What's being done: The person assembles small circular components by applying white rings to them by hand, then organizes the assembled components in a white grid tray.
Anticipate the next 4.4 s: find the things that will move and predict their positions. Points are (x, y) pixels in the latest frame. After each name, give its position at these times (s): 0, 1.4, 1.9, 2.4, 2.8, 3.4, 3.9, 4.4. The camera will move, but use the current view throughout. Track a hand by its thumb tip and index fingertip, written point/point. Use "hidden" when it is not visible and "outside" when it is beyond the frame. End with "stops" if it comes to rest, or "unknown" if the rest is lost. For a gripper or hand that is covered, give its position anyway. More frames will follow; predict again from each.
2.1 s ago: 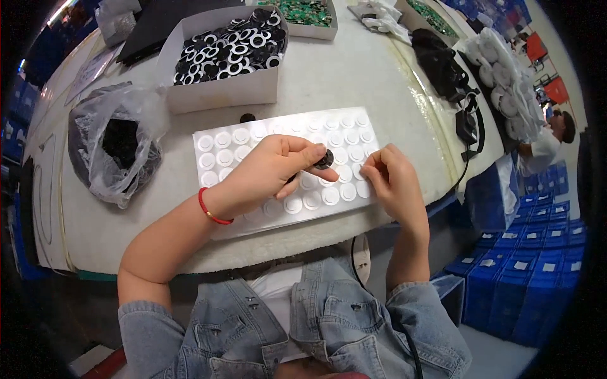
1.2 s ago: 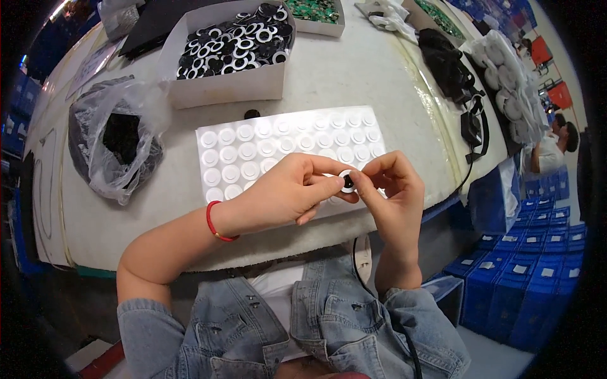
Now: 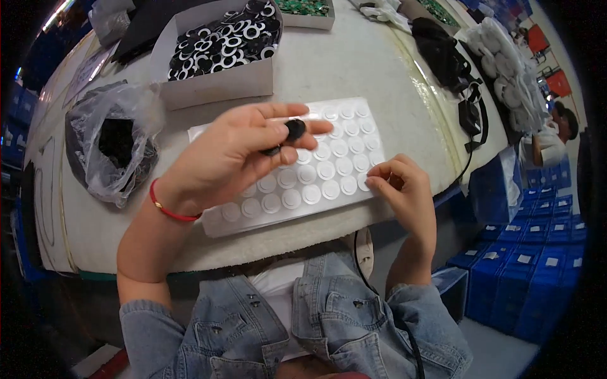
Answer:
black round disc: (295, 129) hidden (420, 210) stops
white adhesive ring: (365, 182) (387, 220) (368, 233) (352, 242) (389, 226) (379, 233) (365, 242) hidden
left hand: (285, 118)/(307, 107) (318, 148)/(324, 150) (283, 140)/(290, 140) (281, 151)/(288, 148) (309, 227)/(318, 222) (360, 253)/(362, 249) (372, 242)/(369, 247) (387, 251)/(380, 255)
right hand: (372, 183)/(375, 174) (393, 218)/(391, 214) (346, 239)/(344, 238) (355, 241)/(355, 239) (395, 225)/(396, 223) (363, 250)/(370, 249) (383, 258)/(386, 256) (424, 250)/(425, 251)

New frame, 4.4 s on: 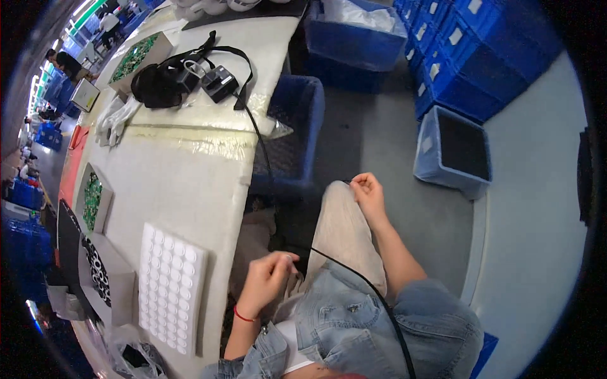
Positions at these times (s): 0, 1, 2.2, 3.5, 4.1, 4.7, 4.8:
white adhesive ring: hidden hidden hidden (163, 340) (148, 343) hidden hidden
left hand: (288, 257)/(294, 259) (318, 208)/(320, 205) (337, 181)/(335, 184) (165, 349)/(173, 339) (142, 345)/(165, 340) (135, 325)/(133, 308) (132, 321)/(131, 303)
right hand: (350, 182)/(353, 181) (343, 141)/(348, 139) (383, 208)/(384, 207) (166, 332)/(154, 335) (157, 344)/(143, 344) (140, 319)/(134, 327) (140, 315)/(133, 322)

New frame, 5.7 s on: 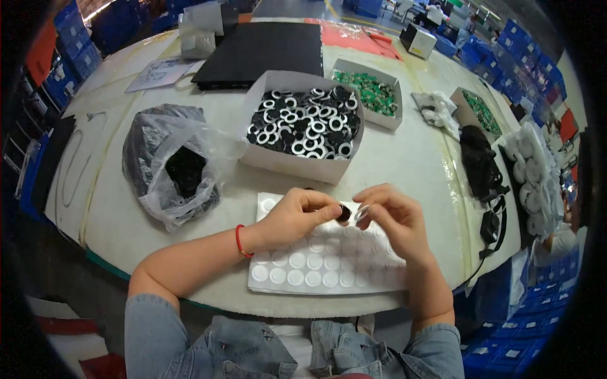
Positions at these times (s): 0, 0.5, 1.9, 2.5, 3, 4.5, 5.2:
white adhesive ring: (361, 213) (349, 212) (348, 219) (346, 217) hidden hidden hidden
black round disc: (309, 189) (309, 189) (309, 189) (309, 189) (309, 189) (340, 203) (349, 240)
black round disc: hidden hidden hidden hidden hidden (316, 214) (319, 236)
left hand: (339, 212)/(344, 217) (339, 208)/(353, 212) (344, 221)/(355, 213) (340, 227)/(349, 218) (277, 112)/(284, 106) (335, 186)/(354, 200) (347, 236)/(352, 241)
right hand: (369, 207)/(363, 211) (357, 212)/(359, 208) (357, 212)/(360, 208) (350, 227)/(360, 216) (360, 211)/(365, 210) (347, 204)/(349, 195) (413, 253)/(412, 248)

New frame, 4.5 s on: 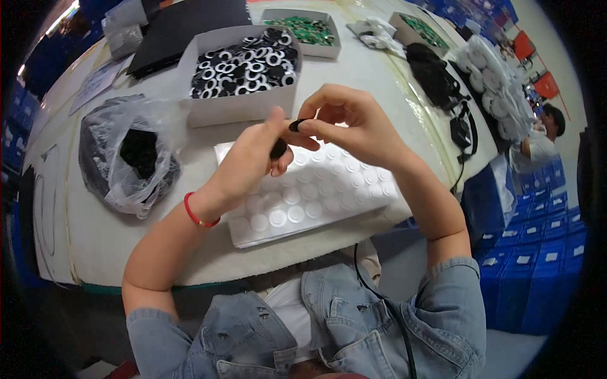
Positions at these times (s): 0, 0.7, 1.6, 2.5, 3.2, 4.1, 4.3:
black round disc: (297, 125) (319, 166) (283, 124) (194, 125) (199, 128) (199, 134) (200, 133)
black round disc: (278, 149) (289, 174) (266, 148) (188, 148) (193, 151) stops
left hand: (287, 113)/(311, 125) (317, 164)/(324, 171) (278, 120)/(295, 127) (187, 121)/(204, 119) (191, 123)/(207, 121) (190, 131)/(207, 129) (191, 128)/(209, 127)
right hand: (305, 127)/(304, 119) (391, 168)/(388, 164) (394, 195)/(391, 184) (379, 150)/(371, 134) (370, 130)/(370, 122) stops

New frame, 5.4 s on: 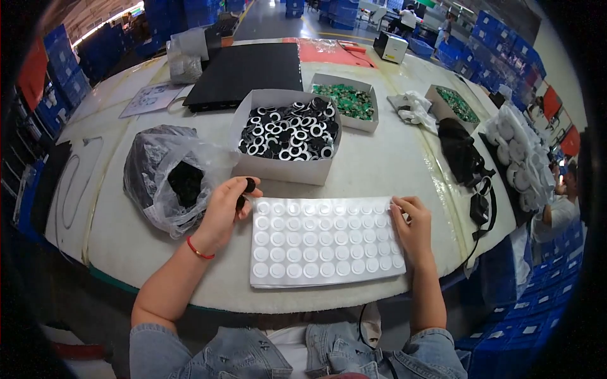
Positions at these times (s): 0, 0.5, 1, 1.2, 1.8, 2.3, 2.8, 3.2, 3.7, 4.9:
black round disc: (249, 185) (248, 186) (249, 186) (249, 187) (248, 186) (251, 186) (257, 188) (247, 180) (247, 175) (241, 174)
black round disc: (240, 203) (239, 204) (240, 203) (241, 204) (239, 202) (241, 203) (247, 205) (239, 199) hidden (233, 192)
translucent perforated backing sheet: (329, 241) (329, 241) (329, 241) (329, 242) (330, 240) (330, 241) (333, 243) (324, 224) (298, 229) (441, 242)
left hand: (246, 180)/(257, 184) (244, 180)/(256, 184) (246, 181)/(256, 184) (246, 183)/(257, 186) (243, 180)/(256, 183) (245, 181)/(258, 183) (254, 185)/(266, 187) (242, 174)/(257, 177) (241, 170)/(257, 173) (235, 167)/(249, 169)
right hand: (394, 207)/(395, 201) (393, 210)/(394, 201) (394, 208)/(393, 203) (391, 208)/(393, 206) (398, 203)/(396, 204) (389, 215)/(383, 213) (388, 206)/(380, 202) (365, 157)/(354, 145) (402, 113)/(392, 110) (512, 208)/(506, 195)

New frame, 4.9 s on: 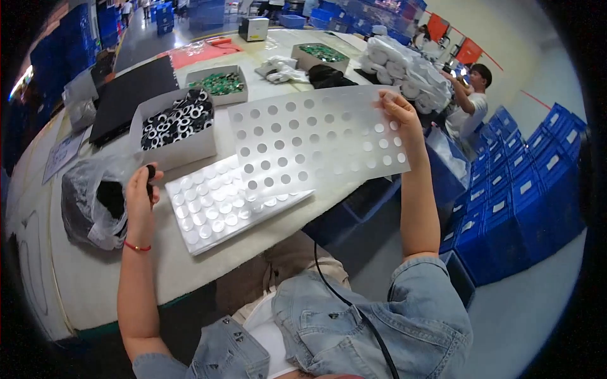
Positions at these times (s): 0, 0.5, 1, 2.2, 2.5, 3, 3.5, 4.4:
black round disc: (151, 171) (148, 175) (143, 181) (212, 134) (245, 128) (254, 148) stops
black round disc: (150, 190) (147, 193) (143, 197) (203, 152) (215, 152) (235, 154) stops
translucent perforated backing sheet: (318, 138) (433, 154) (413, 187) hidden hidden hidden hidden hidden
white adhesive ring: hidden hidden hidden (270, 144) (270, 144) (270, 144) (276, 141) (254, 128)
left hand: (144, 167)/(155, 166) (142, 171)/(151, 169) (137, 176)/(146, 174) (207, 128)/(217, 133) (242, 121)/(252, 129) (252, 143)/(259, 150) (248, 140)/(256, 148) (253, 149)/(259, 149)
right hand: (386, 98)/(377, 91) (462, 183)/(461, 179) (434, 204)/(433, 201) (271, 147)/(269, 145) (267, 147)/(267, 147) (285, 146)/(280, 145) (284, 149)/(282, 146) (263, 135)/(263, 133)

